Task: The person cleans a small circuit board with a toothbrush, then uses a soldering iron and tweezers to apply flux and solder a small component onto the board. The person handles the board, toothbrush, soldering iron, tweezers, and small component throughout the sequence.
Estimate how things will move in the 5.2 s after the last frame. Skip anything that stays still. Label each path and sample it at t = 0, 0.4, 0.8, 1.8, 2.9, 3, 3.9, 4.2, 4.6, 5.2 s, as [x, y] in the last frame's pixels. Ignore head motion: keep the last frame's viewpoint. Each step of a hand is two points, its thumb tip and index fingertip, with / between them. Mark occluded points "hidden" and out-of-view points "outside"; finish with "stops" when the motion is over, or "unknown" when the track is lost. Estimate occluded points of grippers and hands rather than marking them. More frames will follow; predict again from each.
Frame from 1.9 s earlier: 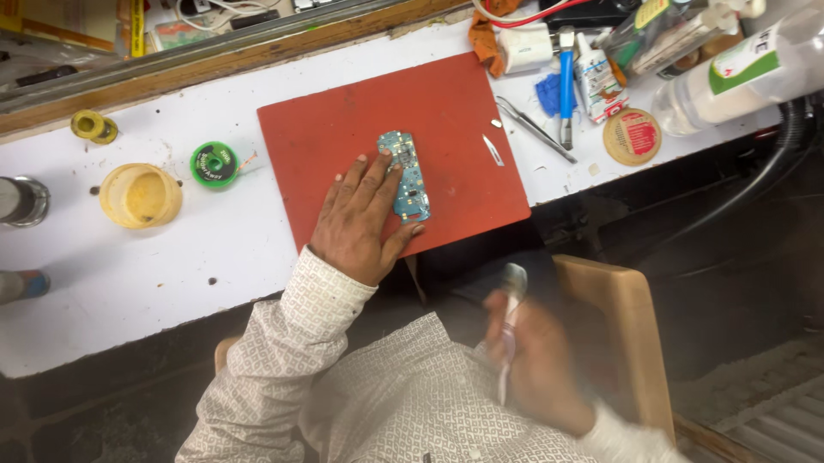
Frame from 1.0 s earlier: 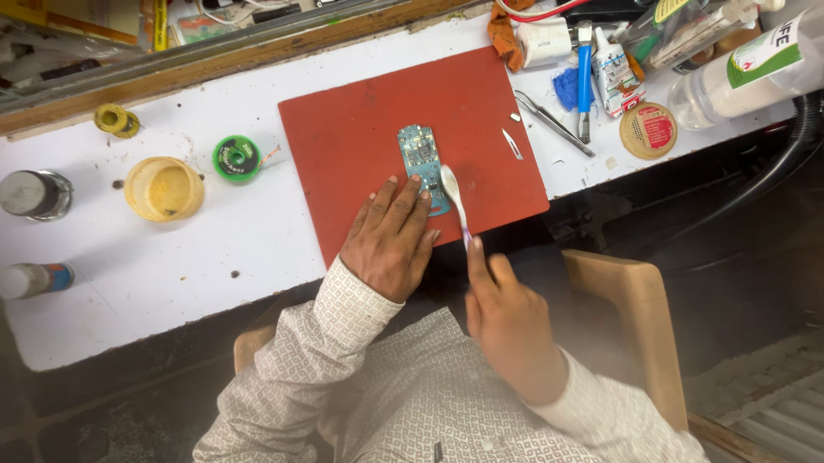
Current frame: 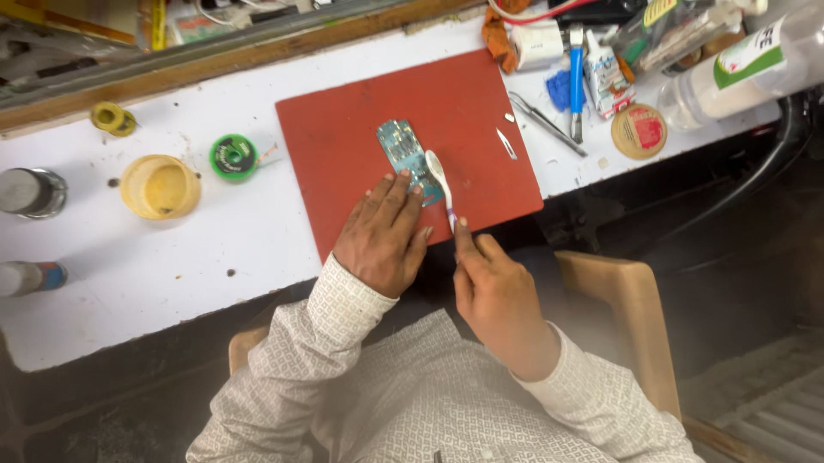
small blue circuit board: [409, 162] [409, 163] [410, 163] [411, 160] [405, 160] [405, 162] [421, 172] stops
white and purple toothbrush: [451, 213] [454, 221] [459, 232] [464, 240] [472, 246] [481, 237] [466, 231] [465, 225] [508, 207] [470, 163]
left hand: [424, 228]/[415, 189] [422, 230]/[415, 191] [421, 232]/[415, 192] [422, 233]/[417, 189] [422, 234]/[417, 197] [421, 229]/[409, 186] [436, 222]/[411, 146] [435, 222]/[412, 143] [433, 225]/[418, 128] [435, 230]/[427, 130]
right hand: [465, 275]/[462, 231] [466, 280]/[465, 233] [475, 283]/[470, 236] [483, 272]/[477, 232] [484, 284]/[478, 246] [492, 279]/[489, 244] [479, 283]/[472, 242] [479, 275]/[474, 236] [513, 250]/[514, 210] [484, 196]/[479, 159]

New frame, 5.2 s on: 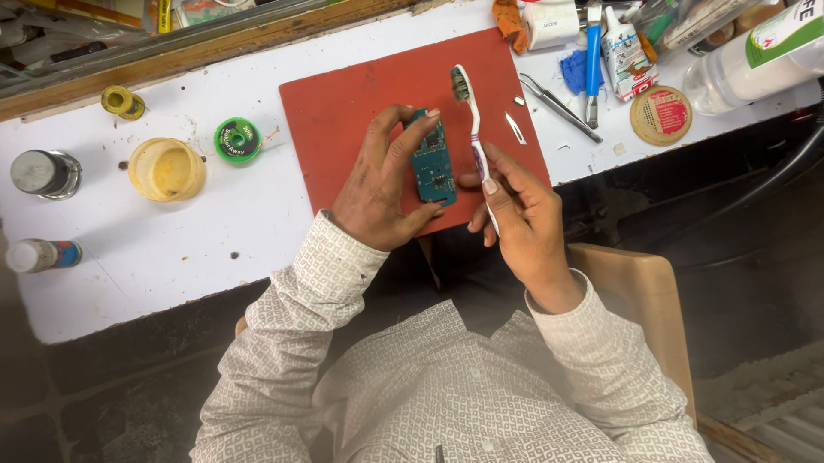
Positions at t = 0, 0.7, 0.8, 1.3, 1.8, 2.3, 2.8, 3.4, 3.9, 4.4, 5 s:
white and purple toothbrush: [478, 149] [602, 113] [577, 104] [526, 75] [518, 123] [477, 182] [455, 199] [469, 188] [453, 200] [458, 196] [468, 182]
tiny silver component: [519, 100] [519, 100] [519, 100] [489, 137] [458, 176] [403, 147] [396, 146] [387, 145] [388, 145] [389, 145] [396, 144]
left hand: [441, 217]/[431, 114] [422, 194]/[416, 112] [418, 189]/[416, 117] [411, 180]/[414, 127] [445, 186]/[447, 170] [394, 149]/[403, 147] [383, 153]/[391, 149] [377, 148]/[385, 146] [383, 152]/[395, 149] [376, 149]/[386, 148] [385, 149]/[394, 146]
right hand: [491, 183]/[487, 144] [564, 131]/[571, 121] [548, 126]/[554, 114] [516, 103]/[525, 98] [471, 172]/[471, 161] [478, 204]/[475, 164] [469, 219]/[458, 177] [480, 212]/[474, 176] [464, 218]/[458, 184] [464, 215]/[460, 181] [470, 213]/[463, 183]

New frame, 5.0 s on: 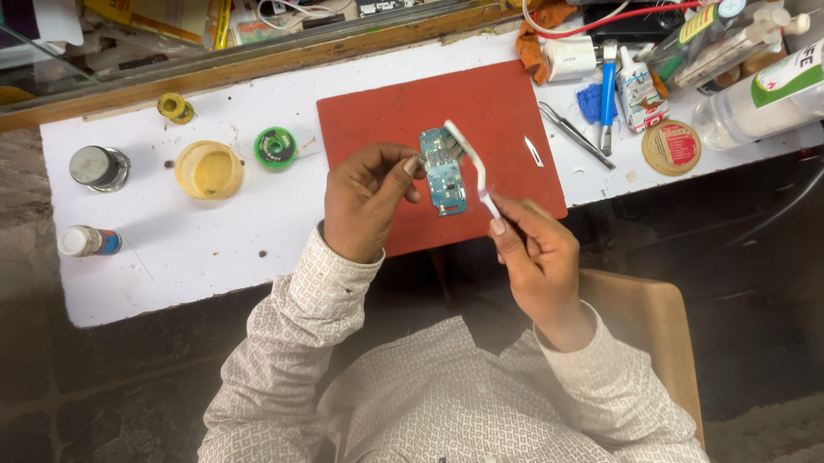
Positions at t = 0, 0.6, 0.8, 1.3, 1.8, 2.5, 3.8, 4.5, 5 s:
white and purple toothbrush: [485, 198] [477, 148] [470, 142] [472, 150] [476, 215] [474, 215] [458, 212] [444, 218] [440, 206]
tiny silver component: [421, 158] [435, 174] [439, 177] [442, 175] [419, 152] hidden hidden hidden hidden
left hand: [409, 163]/[417, 161] [423, 178]/[426, 177] [432, 180]/[432, 177] [428, 176]/[436, 165] [407, 158]/[414, 147] [411, 163]/[415, 152] [406, 163]/[398, 153] [386, 154]/[384, 137] [392, 159]/[389, 146]
right hand: [486, 227]/[481, 198] [464, 186]/[457, 191] [455, 176]/[447, 188] [469, 178]/[448, 194] [488, 237]/[488, 204] [485, 236]/[484, 207] [466, 235]/[470, 203] [452, 245]/[452, 214] [449, 236]/[449, 204]

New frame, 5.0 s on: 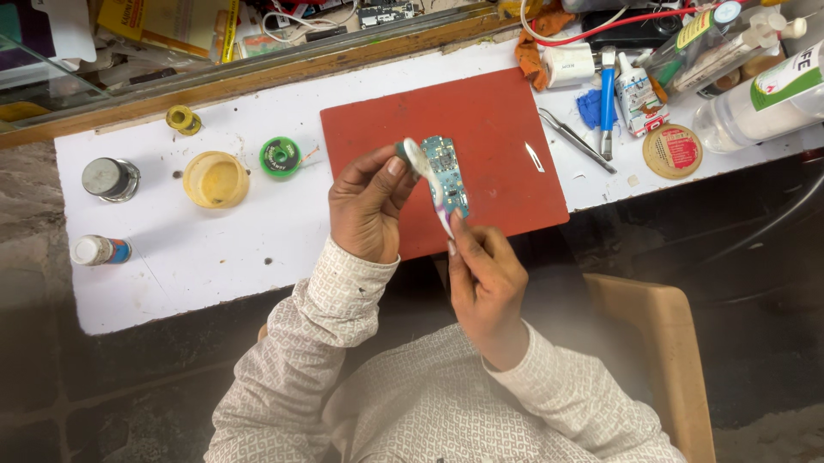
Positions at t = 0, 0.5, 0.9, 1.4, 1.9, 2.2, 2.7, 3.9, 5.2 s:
small blue circuit board: [448, 177] [448, 177] [448, 177] [448, 177] [448, 177] [448, 177] [448, 177] [421, 158] [417, 157]
white and purple toothbrush: [442, 212] [440, 219] [443, 214] [423, 231] [504, 120] [521, 109] stops
tiny silver component: hidden hidden hidden hidden [432, 168] [468, 185] hidden [480, 189] [480, 189]
thin metal scalpel blade: [534, 157] [534, 157] [534, 157] [534, 157] [534, 157] [534, 157] [534, 157] [534, 157] [523, 192]
left hand: [394, 166]/[391, 153] [394, 168]/[391, 155] [396, 168]/[394, 155] [376, 157]/[369, 144] [426, 174]/[424, 163] [445, 188]/[448, 165] [470, 215]/[461, 165] [425, 191]/[409, 185] [448, 229]/[448, 218]
right hand: [451, 242]/[452, 210] [450, 245]/[451, 212] [451, 246]/[451, 212] [451, 254]/[446, 220] [514, 139]/[515, 121] [477, 187]/[477, 167] [483, 185]/[484, 174] [605, 214]/[609, 200] [531, 200]/[530, 192]

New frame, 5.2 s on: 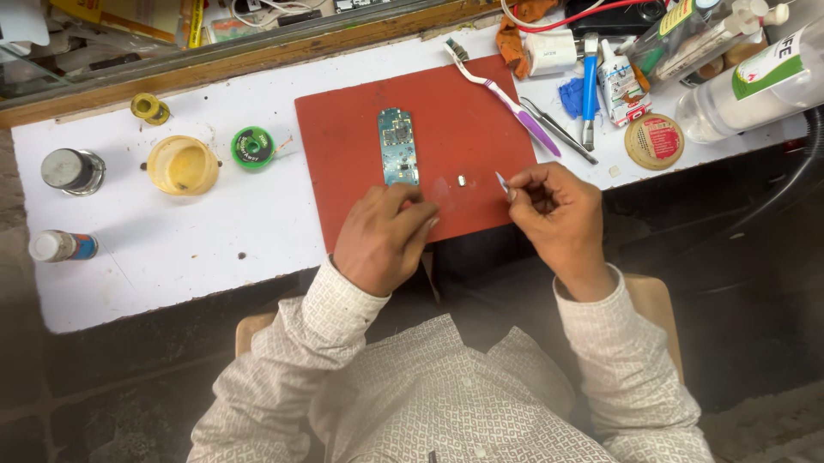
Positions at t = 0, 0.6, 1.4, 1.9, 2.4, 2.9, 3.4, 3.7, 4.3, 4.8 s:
thin metal scalpel blade: [503, 184] [486, 186] [477, 182] stops
left hand: [428, 221]/[428, 210] [444, 210]/[457, 180] stops
right hand: [514, 192]/[512, 184] [497, 193]/[491, 184] [493, 181]/[487, 176] stops

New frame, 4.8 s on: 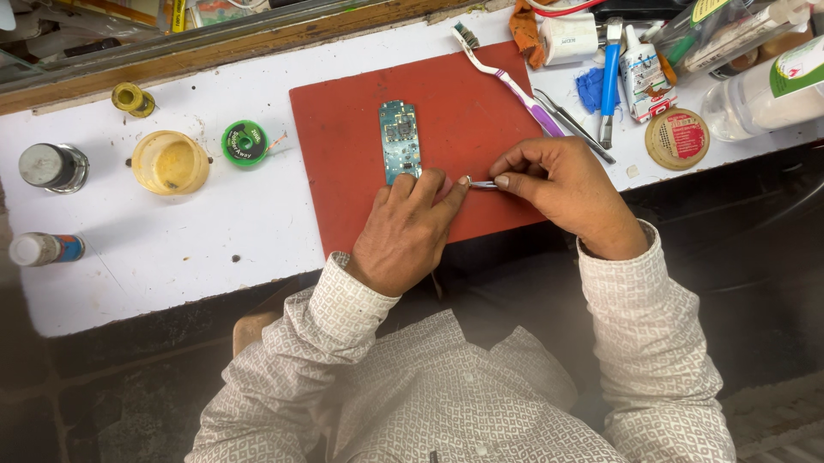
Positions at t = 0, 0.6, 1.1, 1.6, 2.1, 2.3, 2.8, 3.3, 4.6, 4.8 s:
thin metal scalpel blade: [484, 184] [484, 183] [488, 182] [485, 180] [512, 170] [509, 175] [509, 183] [488, 203] [441, 187] [486, 185]
round yellow flux tub: [170, 163] [170, 163] [170, 163] [170, 163] [170, 163] [170, 163] [170, 163] [170, 163] [269, 180] [170, 168]
left hand: [442, 211]/[462, 179] [443, 211]/[462, 180] [443, 210]/[464, 179] [443, 211]/[463, 179] [445, 206]/[465, 175] [445, 205]/[463, 174] [454, 205]/[458, 183] [248, 178]/[101, 146] [320, 194]/[218, 162] [228, 177]/[114, 150]
right hand: [500, 181]/[493, 174] [499, 180]/[494, 175] [503, 179]/[498, 174] [501, 175]/[494, 170] [524, 179]/[514, 159] [522, 181]/[514, 165] [517, 190]/[517, 180] [500, 214]/[502, 202] [455, 201]/[460, 183] [499, 197]/[506, 183]

